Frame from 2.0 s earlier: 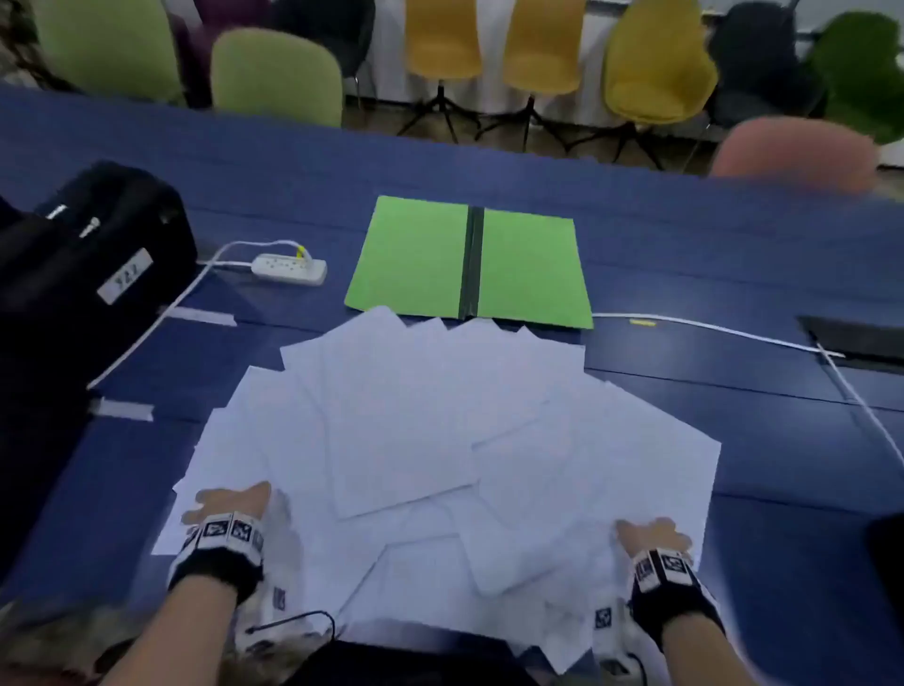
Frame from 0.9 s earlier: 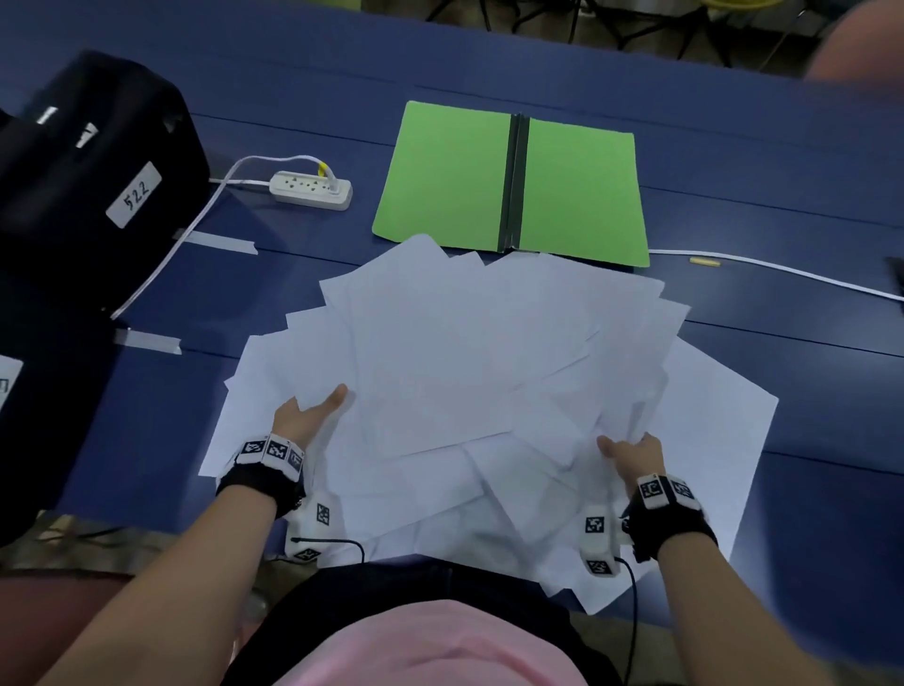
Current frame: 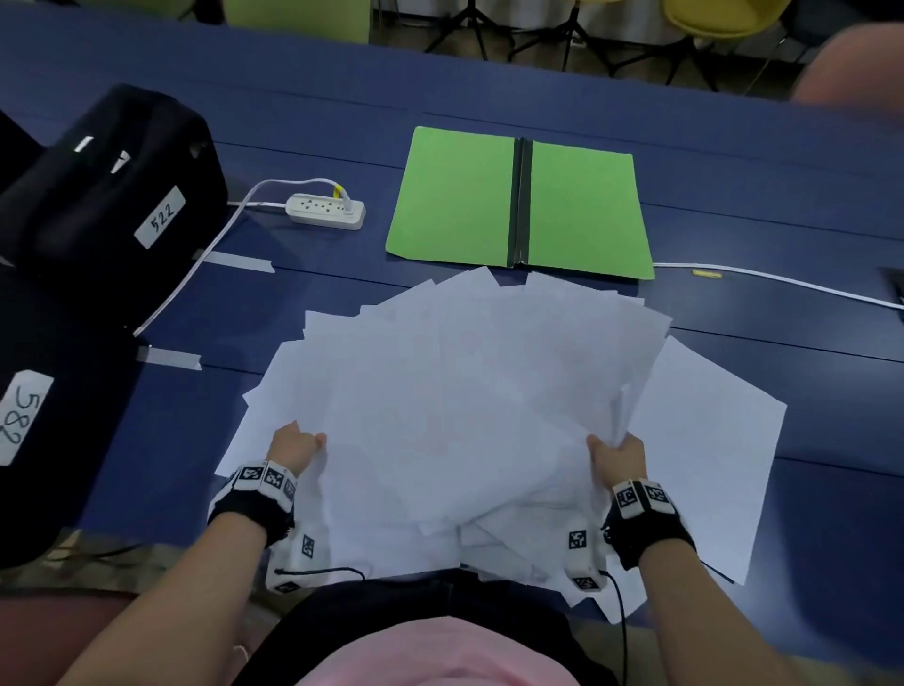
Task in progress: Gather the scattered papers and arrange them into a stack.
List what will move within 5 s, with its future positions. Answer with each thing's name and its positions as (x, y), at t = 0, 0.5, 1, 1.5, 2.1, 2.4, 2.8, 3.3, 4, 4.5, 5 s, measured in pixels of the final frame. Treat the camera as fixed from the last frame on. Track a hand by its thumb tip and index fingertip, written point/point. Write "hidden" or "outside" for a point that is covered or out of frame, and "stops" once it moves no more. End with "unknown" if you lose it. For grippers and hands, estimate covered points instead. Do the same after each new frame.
stack of white papers: (473, 417) (462, 421) (485, 427) (485, 426) (483, 428) (489, 425) (501, 427) (511, 411) (479, 430) (493, 426) (481, 427)
left hand: (324, 441)/(308, 442) (373, 430)/(334, 426) (368, 437)/(336, 430) (366, 438)/(343, 434) (370, 443)/(352, 440) (369, 444)/(346, 440) (369, 442)/(344, 435) (360, 417)/(359, 442) (389, 446)/(388, 446) (405, 424)/(406, 417) (344, 434)/(318, 428)
right hand: (591, 440)/(590, 437) (543, 430)/(547, 430) (650, 498)/(731, 496) (611, 470)/(669, 473) (615, 448)/(640, 464) (655, 450)/(656, 459) (725, 454)/(725, 443) (753, 369)/(777, 374) (582, 466)/(586, 431) (586, 441)/(589, 438) (571, 463)/(611, 467)

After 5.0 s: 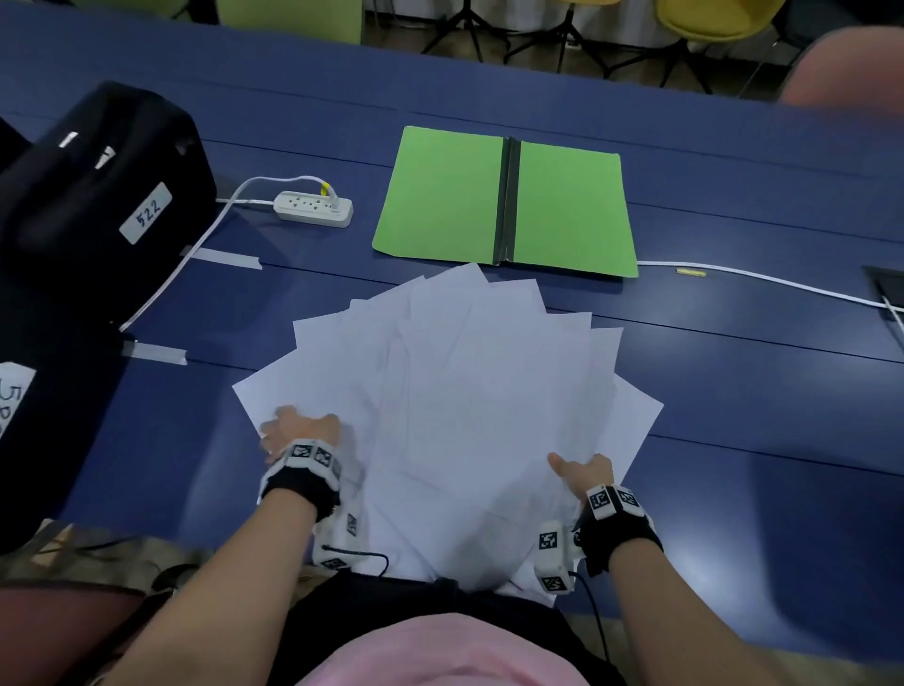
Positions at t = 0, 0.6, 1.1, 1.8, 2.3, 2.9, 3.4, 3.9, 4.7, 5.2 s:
stack of white papers: (463, 421) (463, 425) (454, 416) (453, 402) (468, 424) (474, 423) (475, 422) (472, 424) (455, 423) (450, 421)
left hand: (327, 427)/(302, 422) (327, 404)/(319, 409) (317, 374)/(297, 373) (210, 286)/(224, 283) (360, 383)/(338, 367) (380, 425)/(379, 426) (373, 404)/(376, 415) (356, 402)/(330, 395) (371, 383)/(355, 394) (337, 417)/(343, 409)
right hand: (552, 457)/(592, 462) (556, 460)/(597, 470) (559, 458)/(596, 467) (567, 466)/(588, 468) (558, 437)/(594, 466) (541, 442)/(573, 466) (541, 419)/(550, 457) (543, 449)/(585, 459) (580, 439)/(611, 441) (568, 456)/(570, 453)

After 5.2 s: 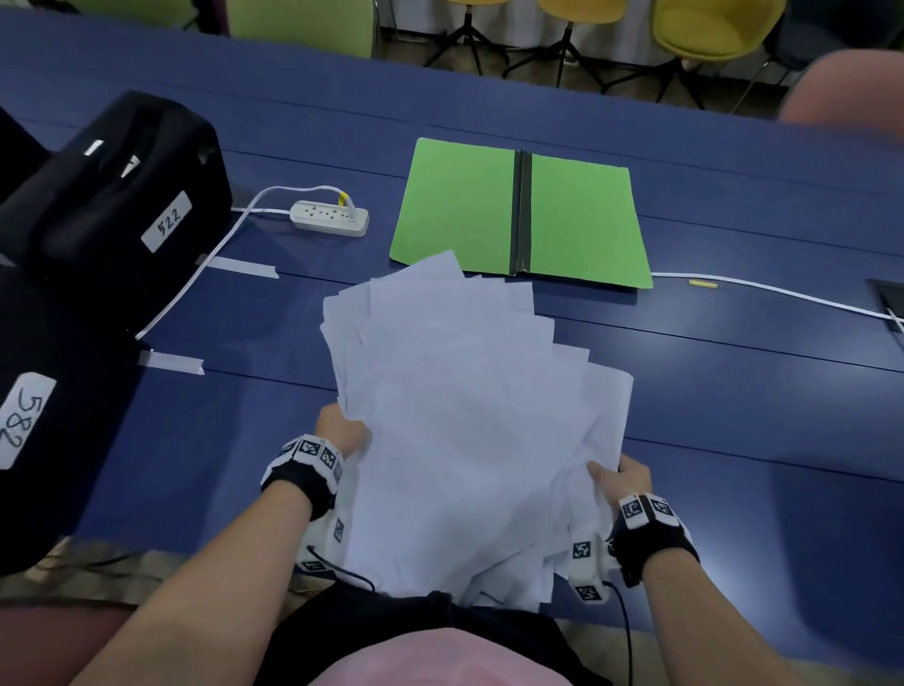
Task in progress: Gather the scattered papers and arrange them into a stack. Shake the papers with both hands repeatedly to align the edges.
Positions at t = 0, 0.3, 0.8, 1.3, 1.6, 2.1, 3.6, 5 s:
stack of white papers: (473, 431) (461, 432) (467, 437) (462, 423) (454, 413) (455, 430) (495, 206) (502, 303)
left hand: (360, 428)/(366, 420) (392, 417)/(348, 418) (396, 435)/(384, 426) (378, 434)/(357, 428) (379, 442)/(358, 437) (385, 436)/(357, 430) (415, 294)/(396, 276) (433, 307)/(415, 292)
right hand: (591, 467)/(591, 464) (565, 457)/(558, 467) (594, 382)/(586, 414) (533, 440)/(554, 425) (515, 437)/(541, 420) (530, 437)/(560, 437) (581, 325)/(599, 308) (565, 341)/(576, 322)

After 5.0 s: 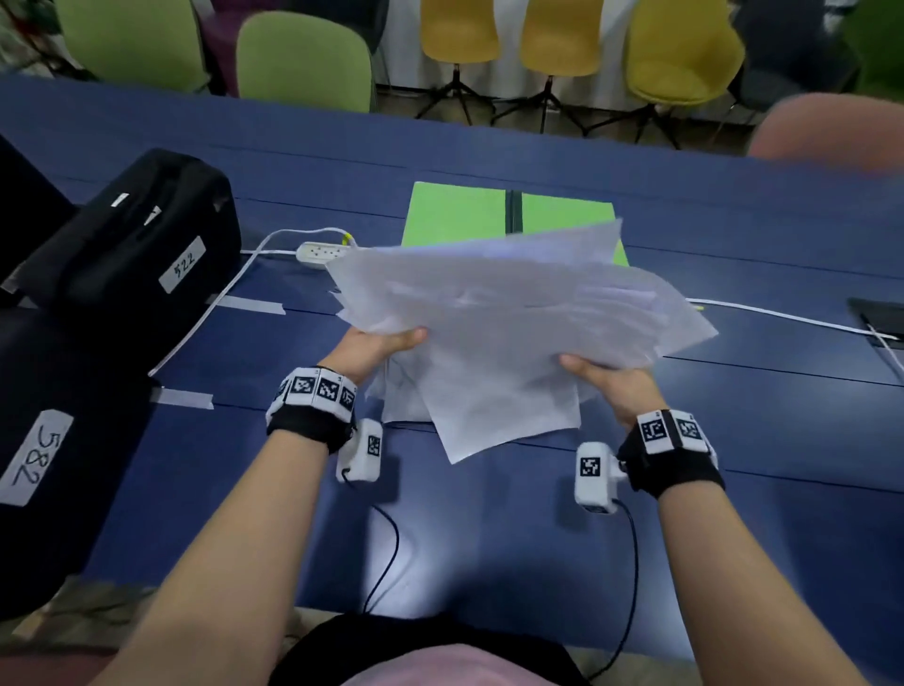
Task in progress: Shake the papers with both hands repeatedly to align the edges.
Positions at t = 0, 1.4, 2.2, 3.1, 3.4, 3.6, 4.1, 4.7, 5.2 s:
stack of white papers: (501, 328) (521, 276) (537, 287) (529, 314) (551, 245) (529, 301) (535, 297) (547, 299) (549, 299)
left hand: (437, 333)/(419, 321) (447, 315)/(427, 304) (488, 332)/(450, 318) (485, 342)/(474, 302) (486, 282)/(477, 255) (487, 288)/(458, 271) (458, 230)/(454, 249) (505, 202)/(479, 244) (478, 209)/(467, 241)
right hand: (562, 362)/(571, 345) (580, 319)/(596, 315) (592, 336)/(608, 318) (578, 356)/(593, 330) (613, 296)/(645, 274) (583, 332)/(593, 299) (581, 326)/(587, 301) (608, 268)/(606, 284) (623, 252)/(626, 268)

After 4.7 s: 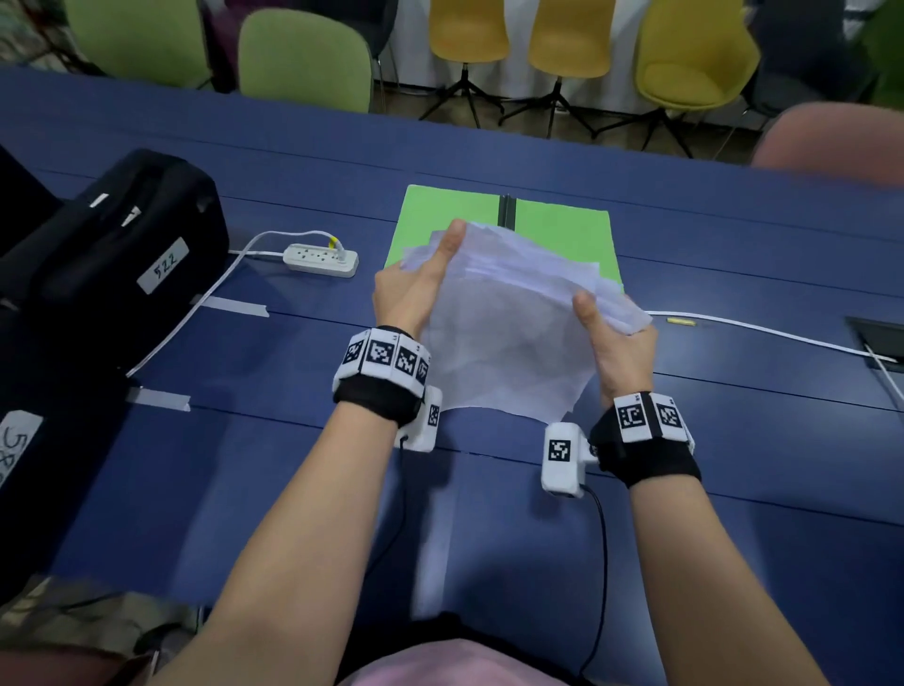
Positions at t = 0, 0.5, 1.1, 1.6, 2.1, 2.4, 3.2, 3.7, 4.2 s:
stack of white papers: (511, 318) (515, 318) (515, 327) (515, 320) (514, 324) (518, 322) (520, 330) (507, 332) (497, 346)
left hand: (467, 218)/(446, 259) (441, 225)/(435, 256) (446, 234)/(435, 267) (475, 238)/(453, 266) (446, 244)/(442, 248) (494, 231)/(451, 255) (503, 231)/(452, 253) (462, 253)/(464, 254) (431, 247)/(425, 259)
right hand: (573, 289)/(573, 305) (591, 273)/(594, 288) (599, 279)/(605, 280) (605, 289)/(612, 285) (587, 288)/(594, 286) (539, 330)/(573, 281) (556, 346)/(569, 323) (552, 344)/(565, 321) (545, 348)/(557, 331)

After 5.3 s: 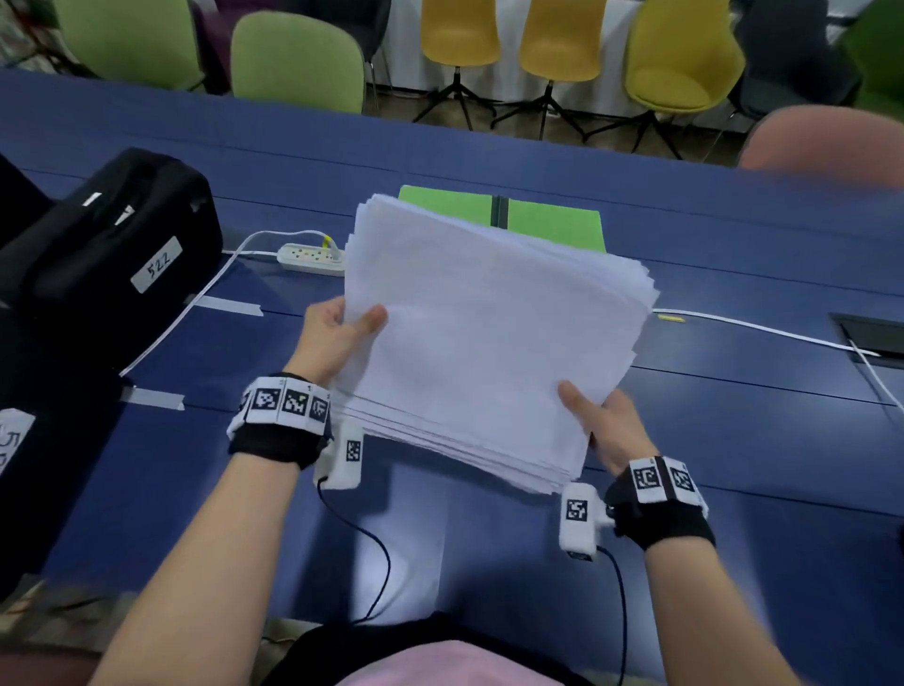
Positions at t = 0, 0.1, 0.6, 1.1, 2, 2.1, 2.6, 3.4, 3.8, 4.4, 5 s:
stack of white papers: (487, 342) (487, 336) (484, 366) (483, 364) (480, 368) (478, 370) (479, 377) (478, 374) (469, 370) (466, 389) (490, 380)
left hand: (388, 312)/(386, 312) (390, 317)/(391, 318) (422, 356)/(401, 351) (395, 318)/(372, 359) (392, 324)/(374, 332) (394, 326)/(384, 333) (395, 317)/(382, 332) (400, 305)/(393, 328) (380, 318)/(375, 337) (516, 355)/(489, 270) (433, 299)/(440, 316)
right hand: (555, 384)/(558, 377) (564, 373)/(563, 362) (546, 390)/(555, 378) (569, 350)/(570, 349) (581, 350)/(587, 362) (585, 338)/(587, 365) (582, 346)/(583, 355) (548, 373)/(557, 374) (524, 387)/(537, 360) (512, 325)/(512, 334) (570, 352)/(572, 333)

